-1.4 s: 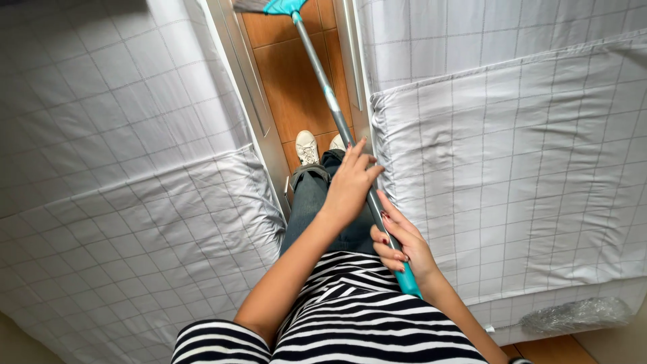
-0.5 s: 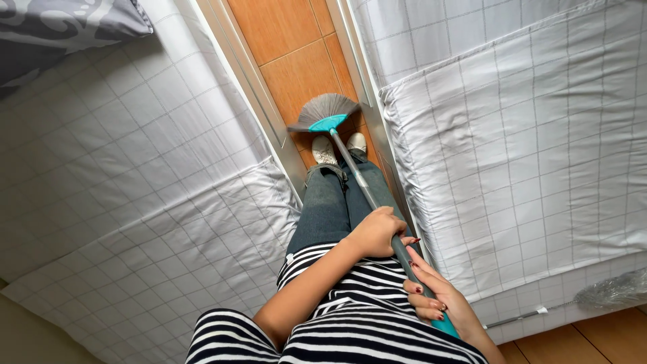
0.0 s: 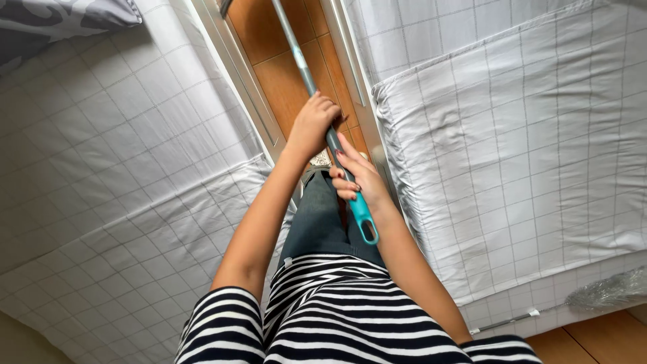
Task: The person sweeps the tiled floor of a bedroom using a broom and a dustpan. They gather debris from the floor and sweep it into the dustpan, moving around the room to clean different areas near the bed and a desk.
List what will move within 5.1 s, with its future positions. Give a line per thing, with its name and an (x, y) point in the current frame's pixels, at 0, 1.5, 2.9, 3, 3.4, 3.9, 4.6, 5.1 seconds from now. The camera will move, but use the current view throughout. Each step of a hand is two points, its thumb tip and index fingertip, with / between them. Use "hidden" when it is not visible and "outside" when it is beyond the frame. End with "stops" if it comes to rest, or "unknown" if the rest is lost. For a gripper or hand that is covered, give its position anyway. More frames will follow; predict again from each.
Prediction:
teal and gray broom: (301, 63) (393, 259) (343, 226) (339, 212) (365, 240) (418, 311) (390, 269) (421, 332)
left hand: (343, 118)/(337, 115) (412, 290)/(426, 281) (365, 255)/(376, 246) (360, 241)/(368, 231) (392, 264)/(387, 263) (455, 337)/(447, 329) (410, 286)/(408, 283) outside/(450, 360)
right hand: (342, 156)/(338, 134) (444, 331)/(440, 340) (377, 296)/(370, 290) (364, 276)/(356, 265) (401, 300)/(395, 283) outside/(466, 357) (431, 322)/(423, 308) outside

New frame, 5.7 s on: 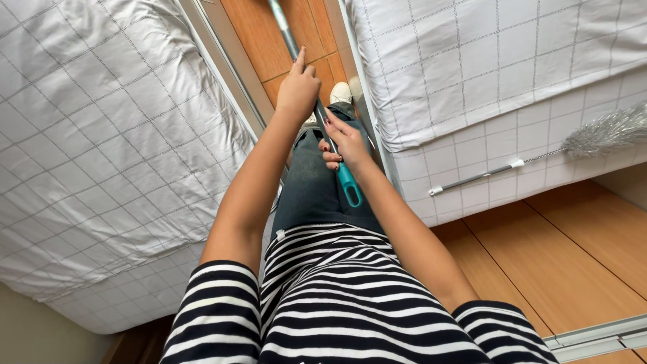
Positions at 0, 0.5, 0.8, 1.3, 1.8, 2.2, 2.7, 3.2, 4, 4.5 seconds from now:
teal and gray broom: (284, 28) (337, 143) (331, 150) (322, 97) (371, 192) (363, 211) (343, 167) (369, 242) (339, 211) (377, 276)
left hand: (311, 86)/(312, 88) (351, 207)/(364, 199) (360, 226)/(370, 225) (342, 148)/(348, 148) (392, 234)/(394, 228) (383, 247)/(389, 242) (368, 204)/(364, 198) (392, 286)/(391, 281) (363, 241)/(358, 238) (411, 307)/(407, 305)
right hand: (328, 125)/(323, 107) (380, 232)/(381, 254) (390, 262)/(372, 242) (359, 184)/(349, 169) (416, 266)/(404, 254) (413, 293)/(402, 272) (376, 239)/(369, 223) (408, 325)/(403, 301) (363, 289)/(364, 264) (416, 356)/(414, 325)

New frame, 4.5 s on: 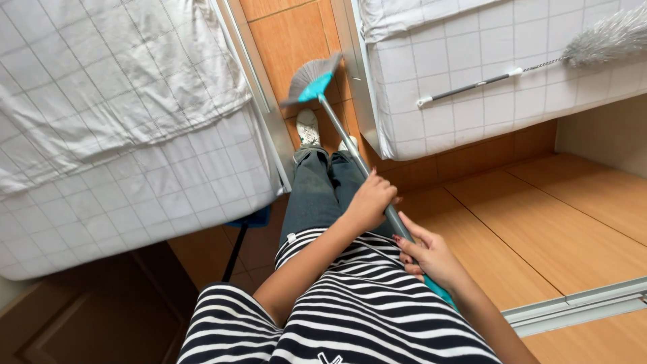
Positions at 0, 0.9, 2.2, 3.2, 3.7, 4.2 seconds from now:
teal and gray broom: (354, 152) (358, 173) (316, 179) (355, 262) (364, 285) (406, 315)
left hand: (395, 203)/(390, 199) (365, 211)/(371, 212) (325, 212)/(333, 211) (352, 295)/(360, 293) (354, 325)/(359, 324) (367, 342)/(387, 326)
right hand: (399, 242)/(397, 213) (384, 240)/(378, 223) (327, 248)/(331, 229) (361, 337)/(363, 315) outside/(366, 345) outside

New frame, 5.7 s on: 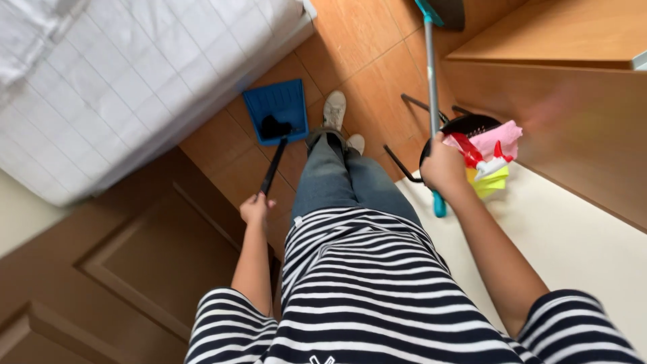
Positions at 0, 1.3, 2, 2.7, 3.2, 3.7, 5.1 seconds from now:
teal and gray broom: (432, 77) (369, 195) (268, 233) (320, 203) (235, 276) (324, 228) (222, 297)
blue long-handled dustpan: (279, 125) (271, 147) (259, 160) (252, 169) (251, 166) (256, 188) (272, 219)
left hand: (262, 191)/(264, 195) (240, 233)/(233, 230) (215, 241)/(215, 241) (207, 258)/(204, 256) (211, 252)/(207, 250) (228, 282)/(222, 281) (250, 314)/(253, 313)
right hand: (432, 158)/(442, 134) (410, 298)/(416, 263) (316, 300)/(309, 269) (344, 272)/(351, 243) (297, 341)/(291, 310) (373, 297)/(371, 269) (279, 330)/(263, 312)

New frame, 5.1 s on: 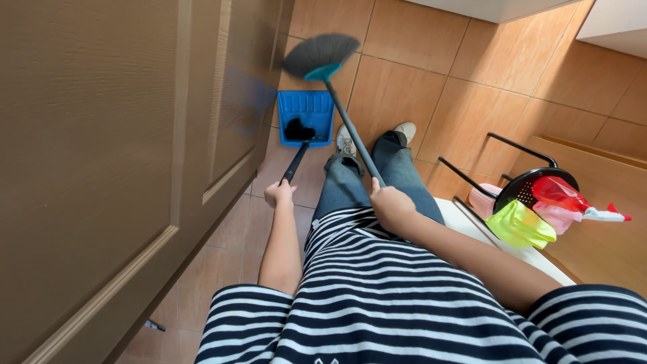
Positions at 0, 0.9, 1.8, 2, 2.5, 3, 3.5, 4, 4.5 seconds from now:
teal and gray broom: (350, 125) (477, 120) (475, 154) (550, 161) (505, 124) (529, 124) (571, 180) (540, 170) (564, 180)
blue long-handled dustpan: (304, 130) (299, 139) (325, 114) (345, 105) (378, 81) (382, 73) (427, 65) (450, 51) (458, 48)
left hand: (286, 179)/(282, 182) (274, 188)/(266, 185) (279, 151)/(271, 146) (296, 137)/(287, 132) (331, 109)/(322, 106) (330, 100)/(321, 96) (367, 72)/(359, 63) (398, 22)/(395, 9) (422, 13)/outside
right hand: (385, 203)/(375, 176) (484, 194)/(495, 192) (519, 273)/(519, 239) (545, 254)/(542, 242) (490, 194)/(493, 185) (569, 238)/(556, 213) (536, 248)/(541, 234) (498, 263)/(504, 249) (493, 227)/(510, 226)

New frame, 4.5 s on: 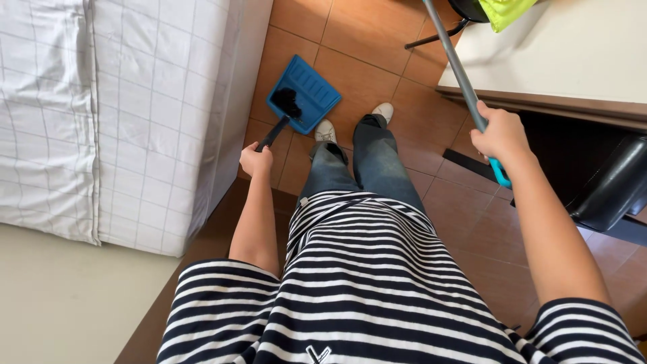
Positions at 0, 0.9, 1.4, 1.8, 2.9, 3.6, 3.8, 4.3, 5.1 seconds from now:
teal and gray broom: (443, 35) (435, 150) (418, 138) (458, 167) (485, 198) (463, 263) (441, 234) (463, 245) (429, 219)
blue long-handled dustpan: (293, 106) (309, 98) (338, 89) (345, 85) (383, 102) (409, 124) (408, 124) (411, 126) (389, 122)
left hand: (266, 147)/(255, 144) (275, 137)/(266, 134) (300, 118)/(291, 112) (304, 110)/(295, 104) (337, 106)/(329, 97) (367, 115)/(364, 105) (369, 106)/(368, 95) (376, 102)/(377, 91) (352, 97)/(351, 87)
right hand: (474, 134)/(481, 103) (476, 260)/(481, 224) (435, 229)/(438, 199) (500, 286)/(500, 253) (490, 294)/(484, 267) (435, 281)/(437, 278) (405, 250)/(408, 246) (431, 330)/(426, 311) (394, 264)/(400, 253)

